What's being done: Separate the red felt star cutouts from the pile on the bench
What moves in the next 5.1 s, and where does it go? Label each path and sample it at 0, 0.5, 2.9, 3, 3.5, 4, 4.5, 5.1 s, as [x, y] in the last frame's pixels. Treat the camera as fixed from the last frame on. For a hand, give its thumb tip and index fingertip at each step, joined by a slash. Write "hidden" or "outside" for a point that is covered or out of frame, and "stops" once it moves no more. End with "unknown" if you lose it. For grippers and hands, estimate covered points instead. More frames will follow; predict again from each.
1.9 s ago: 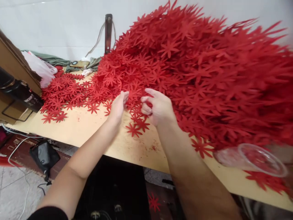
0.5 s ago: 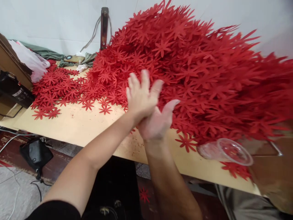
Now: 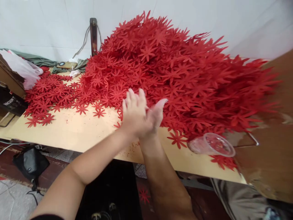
stack of red felt stars: hidden hidden [126, 111] [130, 111] [127, 108] [127, 104] [119, 101] [124, 103]
left hand: [157, 99]/[139, 86] [152, 100]/[140, 90] [132, 113]/[129, 114] [134, 113]/[135, 116] [125, 106]/[131, 119] [126, 101]/[126, 102] [112, 100]/[113, 100] [125, 103]/[121, 102]
right hand: [166, 96]/[139, 85] [162, 98]/[134, 88] [218, 139]/[218, 136] unknown

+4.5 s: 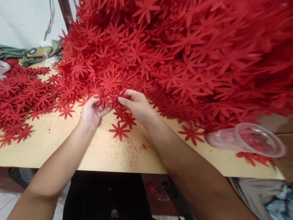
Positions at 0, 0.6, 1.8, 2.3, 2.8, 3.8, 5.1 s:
stack of red felt stars: [109, 98] [116, 101] [118, 101] [117, 102] [114, 99] [116, 103] [122, 100]
left hand: [100, 98]/[101, 97] [117, 101]/[112, 99] [115, 99]/[109, 103] [119, 103]/[115, 103] [117, 99]/[110, 106] [121, 102]/[116, 104] [124, 102]/[120, 102]
right hand: [114, 99]/[119, 99] [116, 99]/[119, 103] [125, 92]/[133, 104] [116, 101]/[122, 104] [114, 102]/[117, 93] [116, 101]/[124, 109] [123, 92]/[128, 102]

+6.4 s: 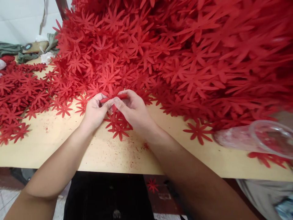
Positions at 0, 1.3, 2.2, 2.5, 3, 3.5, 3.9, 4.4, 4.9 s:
stack of red felt stars: [113, 100] [111, 98] [112, 98] [115, 97] [116, 96] [115, 98] [119, 95] [111, 95] [117, 96]
left hand: [121, 98]/[113, 102] [101, 93]/[98, 94] [113, 96]/[107, 100] [107, 91]/[103, 96] [105, 94]/[103, 98] [111, 96]/[107, 99] [115, 95]/[109, 95] [105, 90]/[100, 96] [113, 94]/[103, 101]
right hand: [112, 99]/[117, 100] [112, 101]/[111, 103] [113, 99]/[116, 104] [117, 95]/[124, 104] [127, 86]/[130, 98] [113, 102]/[117, 101] [119, 95]/[126, 96] [116, 98]/[119, 101] [119, 93]/[127, 98]

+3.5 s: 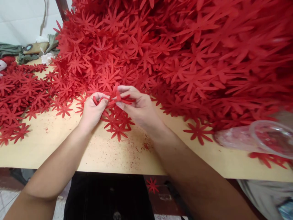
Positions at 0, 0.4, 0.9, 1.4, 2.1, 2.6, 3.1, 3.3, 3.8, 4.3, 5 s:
stack of red felt stars: [114, 98] [119, 95] [111, 95] [117, 97] [114, 98] [119, 97] [118, 94] [119, 99] [115, 98] [118, 93] [116, 97]
left hand: [111, 96]/[107, 100] [115, 96]/[109, 96] [104, 90]/[100, 96] [113, 94]/[102, 102] [118, 99]/[111, 103] [115, 94]/[107, 104] [103, 88]/[100, 88] [120, 101]/[118, 95] [107, 92]/[103, 96] [107, 90]/[100, 96] [112, 94]/[106, 100]
right hand: [112, 102]/[117, 101] [119, 95]/[126, 96] [115, 98]/[118, 102] [119, 94]/[127, 98] [113, 101]/[119, 96] [123, 90]/[127, 94] [123, 90]/[124, 93] [118, 93]/[118, 103] [113, 102]/[116, 101] [126, 89]/[129, 95] [115, 97]/[117, 100]

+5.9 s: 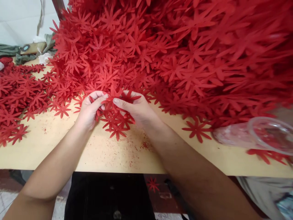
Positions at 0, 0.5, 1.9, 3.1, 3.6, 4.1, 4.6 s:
stack of red felt stars: [113, 97] [129, 93] [110, 94] [110, 94] [114, 97] [119, 98] [131, 91]
left hand: [109, 97]/[105, 98] [91, 84]/[86, 84] [107, 90]/[102, 99] [106, 91]/[101, 96] [116, 97]/[111, 101] [116, 99]/[115, 97] [93, 85]/[90, 91]
right hand: [111, 101]/[113, 98] [123, 85]/[125, 88] [119, 89]/[120, 99] [133, 80]/[134, 89] [114, 96]/[116, 100] [120, 90]/[129, 105] [130, 82]/[135, 95]

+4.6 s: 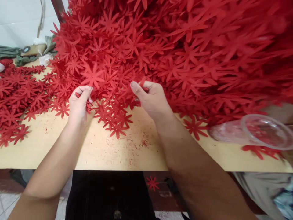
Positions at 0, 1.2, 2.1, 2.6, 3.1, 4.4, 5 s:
stack of red felt stars: [130, 90] [64, 96] hidden hidden hidden hidden hidden
single red felt star: [118, 129] [85, 130] hidden hidden hidden hidden hidden
stack of red felt stars: hidden hidden hidden [95, 96] [104, 92] [108, 91] [110, 89]
left hand: [93, 86]/[91, 91] [45, 77]/[61, 86] [51, 80]/[70, 86] [85, 84]/[93, 89] [109, 97]/[102, 96] [105, 94]/[101, 89] [108, 94]/[108, 91]
right hand: [130, 83]/[134, 95] [79, 122]/[84, 96] [82, 98]/[79, 84] [95, 94]/[98, 97] [101, 91]/[108, 98] [112, 83]/[119, 84] [107, 88]/[109, 95]

